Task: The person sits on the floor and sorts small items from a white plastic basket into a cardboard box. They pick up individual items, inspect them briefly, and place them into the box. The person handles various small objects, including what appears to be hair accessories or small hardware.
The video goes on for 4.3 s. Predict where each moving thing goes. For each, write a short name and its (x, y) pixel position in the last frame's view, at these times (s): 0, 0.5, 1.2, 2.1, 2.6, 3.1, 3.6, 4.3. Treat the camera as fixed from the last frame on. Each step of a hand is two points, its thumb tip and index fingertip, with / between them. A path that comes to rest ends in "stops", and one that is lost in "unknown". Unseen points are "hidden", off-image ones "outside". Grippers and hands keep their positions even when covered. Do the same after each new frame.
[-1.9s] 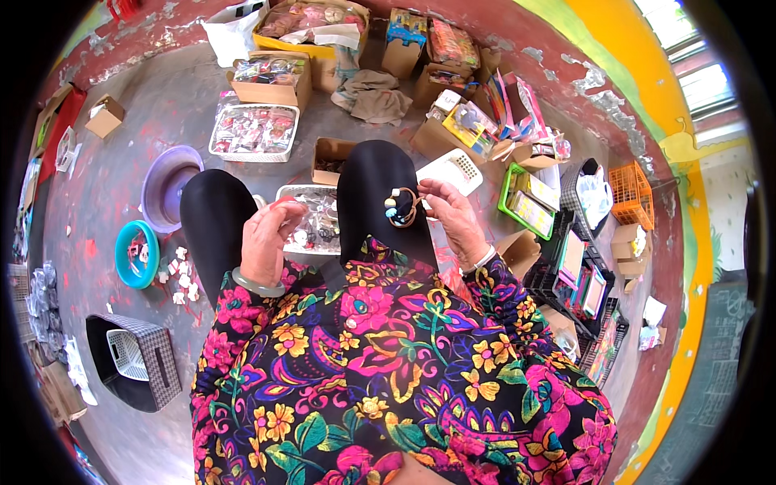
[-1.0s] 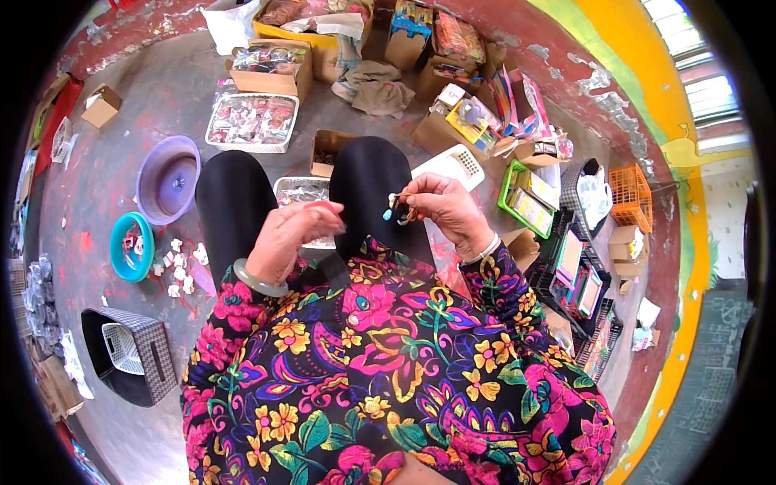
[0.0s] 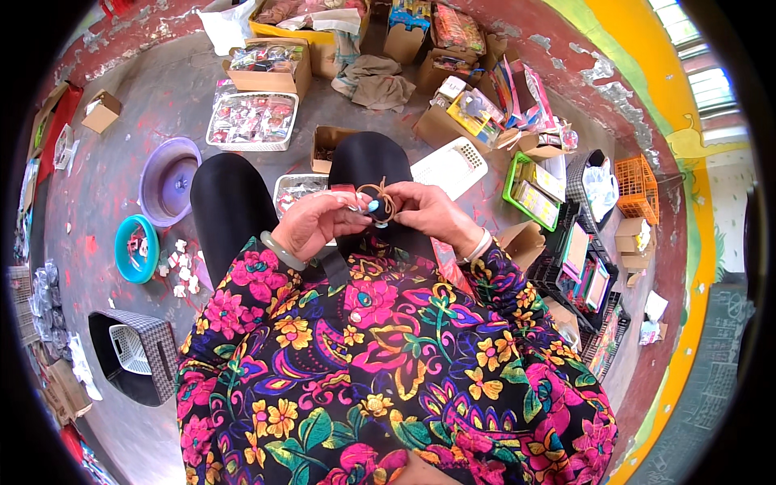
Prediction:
brown hair tie with beads: (376, 202) (338, 181) (277, 190) (330, 213) (327, 216) (322, 218) (326, 229) (315, 220)
small clear plastic bag: (347, 201) (305, 188) (237, 207) (301, 223) (312, 234) (316, 237) (329, 241) (318, 230)
thin red peel-off strip: (343, 190) (297, 175) (227, 195) hidden hidden hidden hidden (299, 205)
left hand: (341, 198)/(358, 197) (296, 186)/(323, 183) (226, 205)/(258, 199) (290, 223)/(307, 223) (298, 221)/(312, 218) (313, 229)/(325, 218) (331, 238)/(340, 224) (311, 220)/(325, 205)
right hand: (393, 213)/(383, 203) (401, 214)/(399, 204) (328, 172)/(312, 151) (338, 200)/(335, 202) (340, 207)/(336, 205) (324, 211)/(321, 210) (325, 217)/(324, 215) (312, 199)/(299, 192)

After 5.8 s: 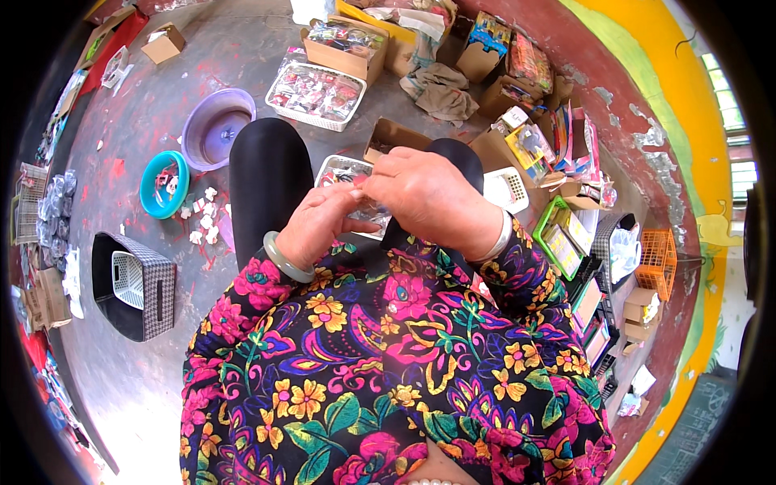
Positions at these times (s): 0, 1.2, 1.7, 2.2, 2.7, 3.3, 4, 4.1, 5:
brown hair tie with beads: (370, 209) (366, 214) (374, 200) (379, 191) (371, 184) (370, 175) (358, 171) (358, 172) (364, 177)
small clear plastic bag: (369, 209) (366, 211) (370, 193) (378, 181) (363, 170) (358, 162) (347, 155) (349, 156) (359, 169)
thin red peel-off strip: (360, 179) (363, 182) (362, 164) (378, 155) (346, 141) (343, 136) (323, 125) (327, 124) (347, 142)
left hand: (352, 190)/(377, 186) (355, 192)/(378, 188) (336, 172)/(367, 172) (357, 206)/(364, 157) (364, 182)/(372, 175) (355, 172)/(367, 165) (336, 149)/(354, 147) (335, 149)/(352, 146) (338, 157)/(356, 152)
right hand: (384, 200)/(376, 194) (384, 196)/(388, 189) (395, 174)/(395, 169) (404, 154)/(400, 152) (384, 158)/(391, 157) (376, 175)/(376, 171) (373, 189)/(372, 191) (375, 190)/(372, 193) (387, 188)/(383, 196)

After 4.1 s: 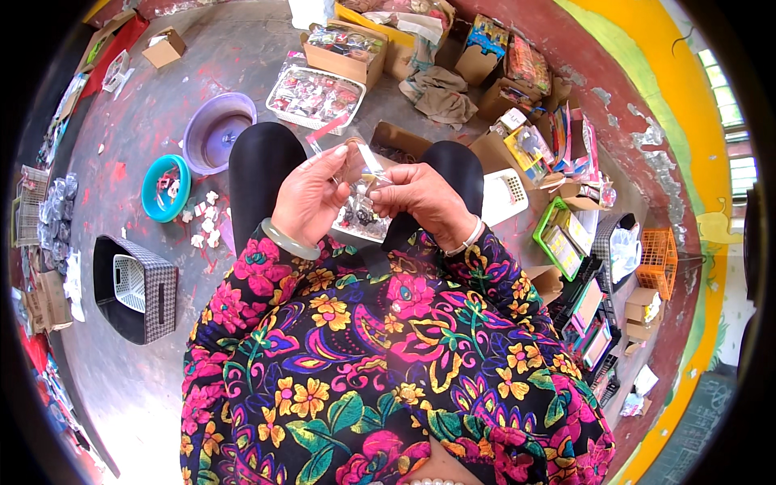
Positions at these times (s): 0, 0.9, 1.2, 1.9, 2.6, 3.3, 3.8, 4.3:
brown hair tie with beads: (360, 173) (366, 179) (374, 178) hidden hidden hidden hidden (387, 200)
small clear plastic bag: (350, 158) (361, 171) (371, 175) (374, 207) (377, 216) (377, 217) (380, 210) (386, 200)
thin red peel-off strip: (329, 126) (348, 145) (360, 152) hidden hidden hidden hidden (426, 178)
left hand: (337, 151)/(353, 148) (340, 159)/(357, 154) (350, 164)/(370, 159) (370, 186)/(388, 179) (370, 202)/(379, 197) (370, 205)/(378, 201) (373, 203)/(384, 189) (371, 194)/(393, 186)
right hand: (377, 192)/(374, 195) (388, 190)/(384, 198) (394, 160)/(386, 156) (385, 182)/(381, 175) (381, 194)/(384, 188) (383, 198)/(388, 194) (391, 189)/(388, 186) (453, 165)/(446, 165)

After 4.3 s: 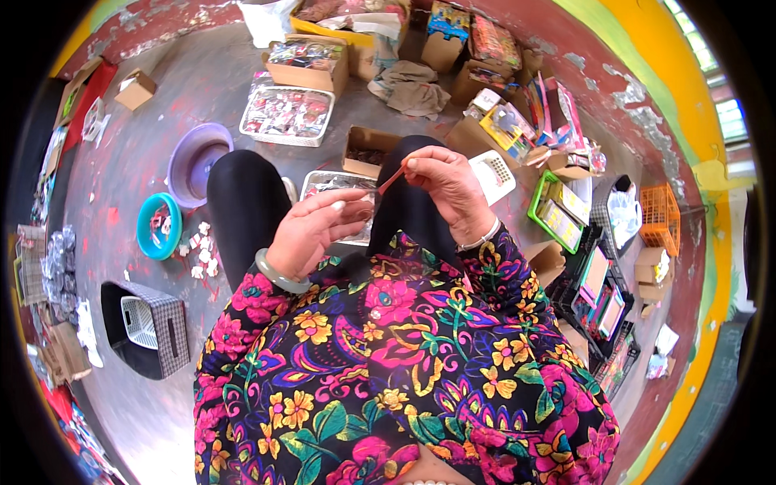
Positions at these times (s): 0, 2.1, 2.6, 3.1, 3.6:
brown hair tie with beads: (355, 209) (339, 215) (347, 210) (350, 210) (358, 214)
small clear plastic bag: (354, 209) (339, 215) (349, 209) (350, 210) (355, 212)
right hand: (416, 161)/(410, 162) (513, 244)/(505, 243) (405, 202)/(396, 181) (380, 198)/(374, 197) (382, 200)/(374, 191)

